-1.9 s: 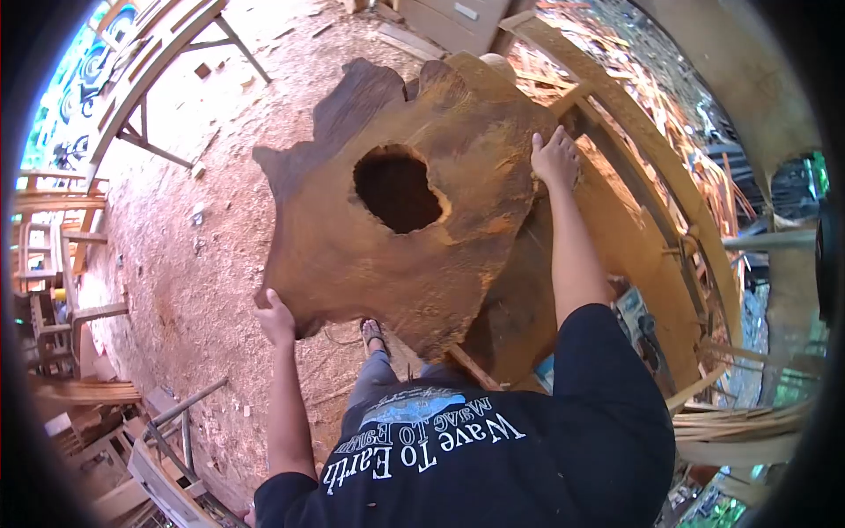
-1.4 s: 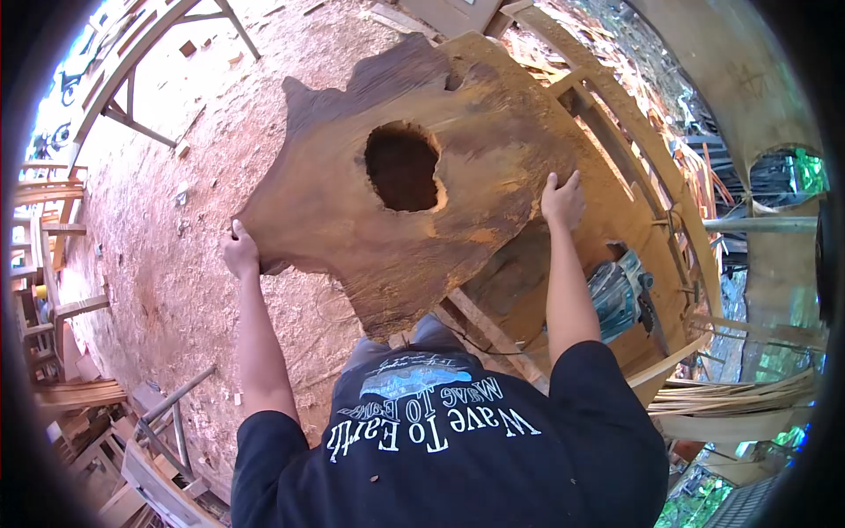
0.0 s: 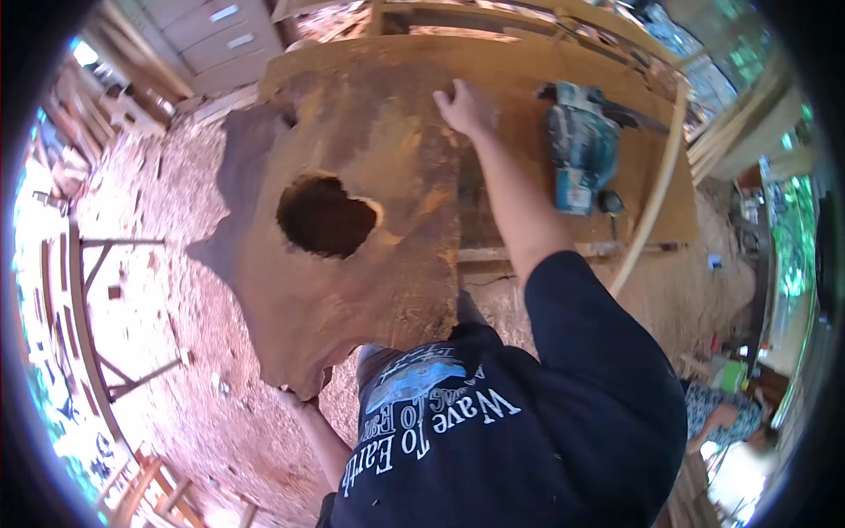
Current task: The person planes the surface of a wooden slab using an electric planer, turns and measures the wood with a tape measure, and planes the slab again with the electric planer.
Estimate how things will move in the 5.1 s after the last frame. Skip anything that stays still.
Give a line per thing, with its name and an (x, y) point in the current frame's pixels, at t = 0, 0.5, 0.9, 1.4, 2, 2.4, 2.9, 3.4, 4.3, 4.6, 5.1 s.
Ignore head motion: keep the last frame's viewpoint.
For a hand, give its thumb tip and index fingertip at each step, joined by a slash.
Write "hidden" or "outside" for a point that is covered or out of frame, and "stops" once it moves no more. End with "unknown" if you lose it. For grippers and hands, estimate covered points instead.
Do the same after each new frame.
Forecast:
irregular wooden slab with a hole: (350, 231) (342, 215) (331, 189) stops
yellow and black tape measure: (611, 203) (611, 203) (611, 203) (611, 203) (607, 204) (590, 237) (479, 319) (554, 365) (430, 265) (448, 289) (473, 305)
left hand: (272, 379)/(286, 362) (259, 362)/(277, 342) (245, 331)/(263, 315) (258, 346)/(263, 346) (331, 292)/(336, 310) (419, 297)/(414, 293) (457, 315)/(448, 306) (234, 234)/(242, 236) (412, 311)/(377, 259) stops
right hand: (437, 93)/(456, 87) (437, 78)/(453, 75) (434, 54)/(451, 57) (546, 72)/(555, 60) (596, 208)/(618, 199) (605, 235)/(598, 222) (476, 325)/(469, 303) (539, 340)/(539, 343) (408, 245)/(408, 257) (426, 265)/(427, 281) (451, 280)/(453, 297)

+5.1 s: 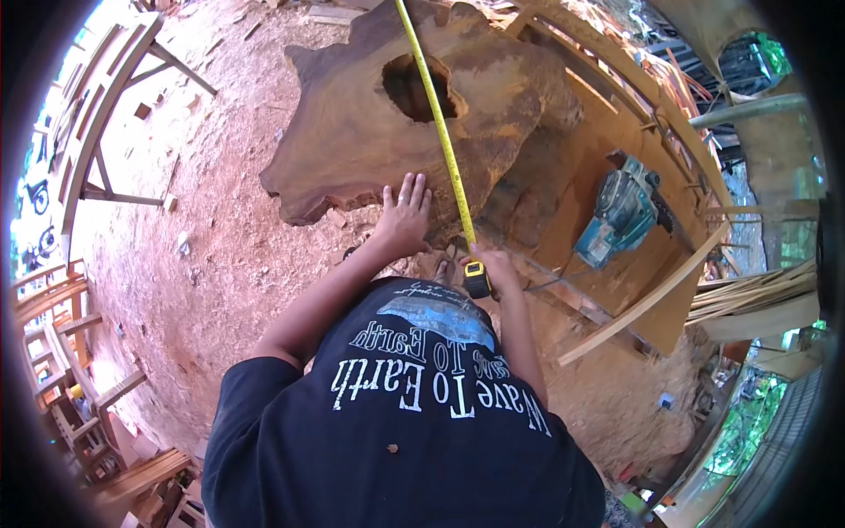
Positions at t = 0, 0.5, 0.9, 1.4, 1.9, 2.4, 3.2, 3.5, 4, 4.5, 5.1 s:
yellow and black tape measure: (477, 277) (470, 283) (473, 287) (475, 286) (504, 274) (501, 271) (448, 265) (430, 265) (431, 262) (480, 265) (546, 248)
right hand: (472, 244)/(464, 261) (467, 249)/(456, 268) (472, 253)/(458, 271) (474, 252)/(460, 270) (503, 244)/(492, 259) (497, 240)/(488, 255) (455, 237)/(438, 248) (438, 241)/(427, 252) (441, 242)/(432, 250) (477, 237)/(467, 247) (532, 227)/(531, 236)

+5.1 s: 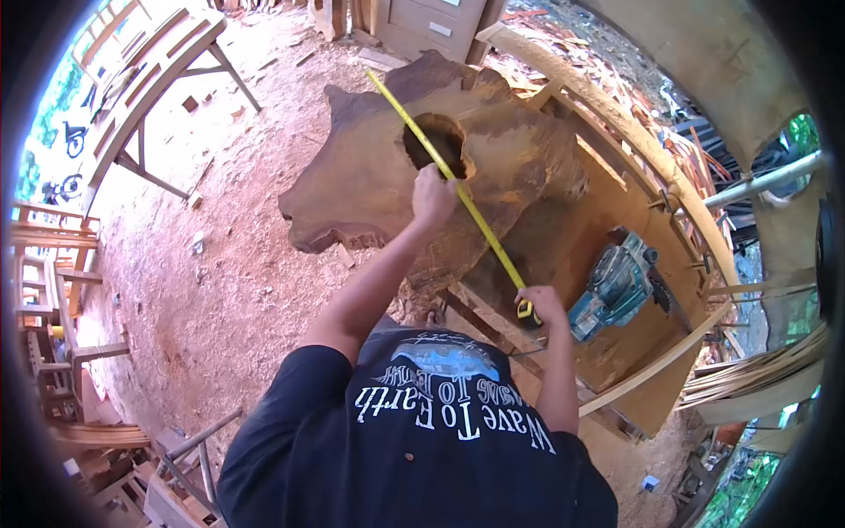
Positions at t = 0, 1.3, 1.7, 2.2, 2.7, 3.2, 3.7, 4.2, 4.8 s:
yellow and black tape measure: (528, 313) (542, 280) (545, 282) (549, 288) (542, 283) (512, 261) (541, 238) (544, 238) (525, 300)
left hand: (452, 181)/(441, 174) (499, 239)/(492, 203) (495, 243)/(493, 203) (495, 243)/(495, 203) (494, 243)/(493, 203) (496, 243)/(492, 202) (498, 245)/(492, 202) (505, 299)/(497, 261) (508, 318)/(500, 280)
right hand: (520, 293)/(519, 302) (535, 255)/(527, 273) (537, 258)/(529, 274) (542, 265)/(534, 279) (537, 256)/(532, 258) (508, 240)/(503, 246) (541, 215)/(551, 200) (538, 221)/(551, 193) (518, 282)/(530, 255)

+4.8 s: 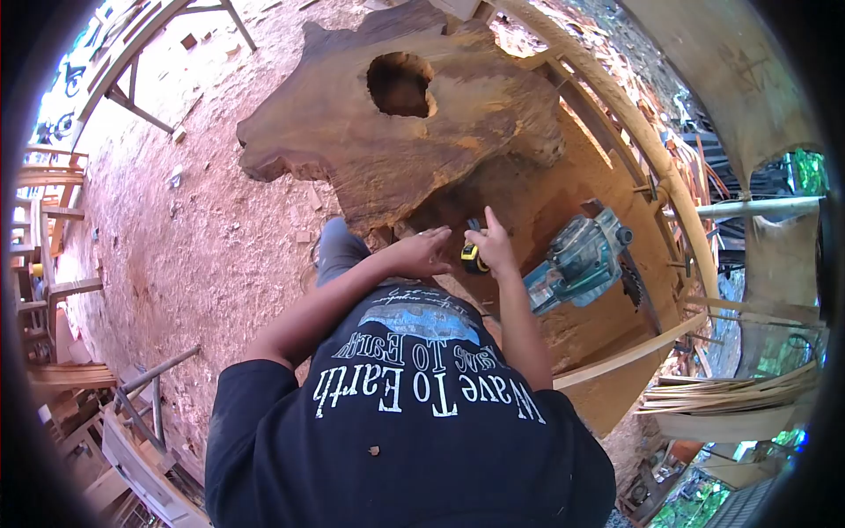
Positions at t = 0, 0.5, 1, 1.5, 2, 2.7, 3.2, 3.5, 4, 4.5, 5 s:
yellow and black tape measure: (474, 256) (462, 270) (471, 261) (476, 243) (502, 198) (460, 272) (444, 273) (522, 254) (591, 317) (568, 320) (571, 323)
left hand: (448, 270)/(447, 229) (436, 269)/(434, 229) (389, 221)/(385, 212) (396, 223)/(370, 184) (387, 224)/(379, 179) (390, 223)/(380, 180) (390, 222)/(379, 181) (389, 222)/(379, 181) (390, 221)/(380, 180) (397, 225)/(380, 181) (396, 214)/(381, 180)
right hand: (466, 234)/(487, 209) (449, 250)/(456, 217) (458, 244)/(471, 211) (467, 221)/(486, 189) (497, 176)/(520, 150) (450, 249)/(469, 216) (429, 249)/(441, 221) (529, 228)/(531, 216) (612, 307)/(614, 309) (600, 304)/(598, 308) (599, 265)/(591, 271)

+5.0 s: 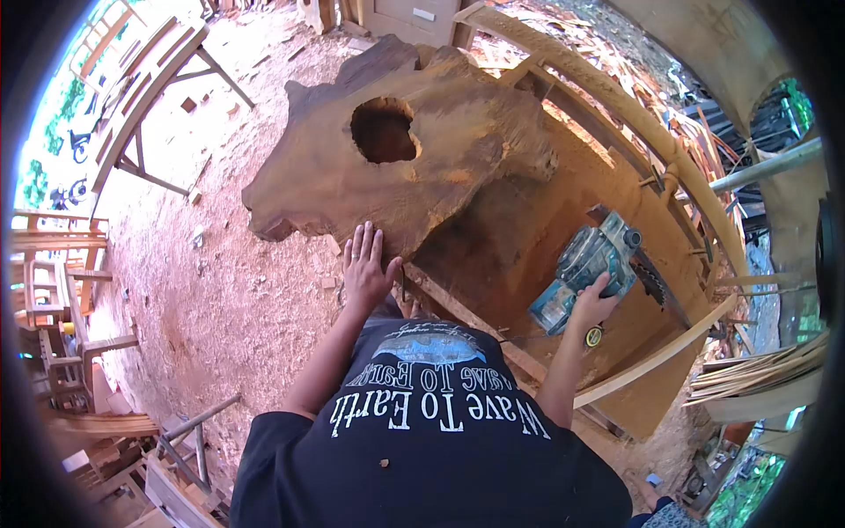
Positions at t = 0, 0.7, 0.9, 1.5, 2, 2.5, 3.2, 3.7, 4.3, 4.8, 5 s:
teal electric planer: (589, 272) (590, 271) (589, 270) (518, 282) (393, 238) (381, 165) (411, 136) (412, 128) (406, 111) (411, 102) (412, 96)
left hand: (398, 259)/(378, 230) (397, 260)/(378, 232) (398, 260)/(378, 231) (372, 245)/(357, 219) (286, 177)/(262, 172) (288, 178)/(265, 173) stops
right hand: (608, 275)/(602, 282) (599, 275)/(615, 284) (600, 274)/(606, 282) (539, 273)/(541, 281) (417, 237)/(420, 242) (411, 159)/(412, 160) (412, 122)/(413, 134) (414, 110)/(413, 122) (415, 88)/(418, 99) (416, 79)/(420, 84) (417, 71)/(420, 77)

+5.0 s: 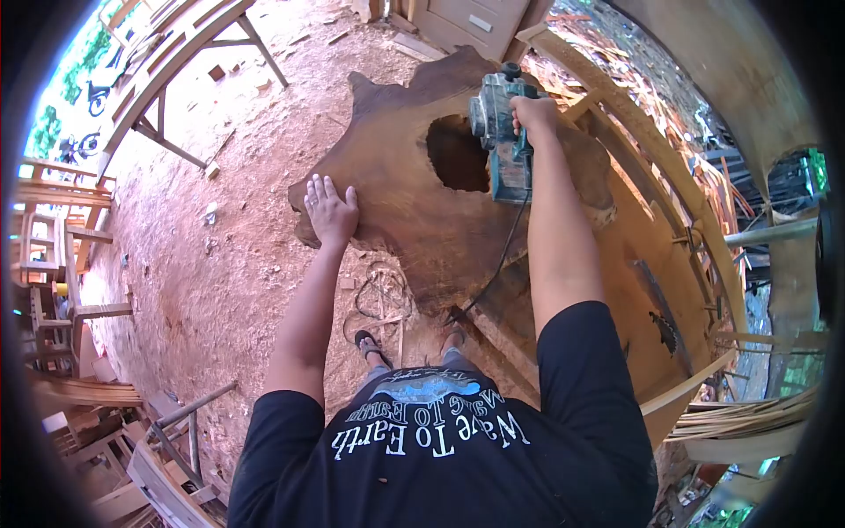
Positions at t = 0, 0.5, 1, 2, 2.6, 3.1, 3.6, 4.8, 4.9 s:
teal electric planer: (507, 129) (507, 174) (487, 220) (493, 145) (494, 102) (479, 265) (486, 192) (477, 270) (476, 261)
right hand: (512, 102)/(515, 109) (512, 166)/(519, 169) (492, 232)/(499, 226) (492, 138)/(495, 136) (495, 92)/(500, 100) (478, 282)/(492, 274) (488, 199)/(496, 200) (474, 283)/(486, 273) (474, 278)/(486, 270)

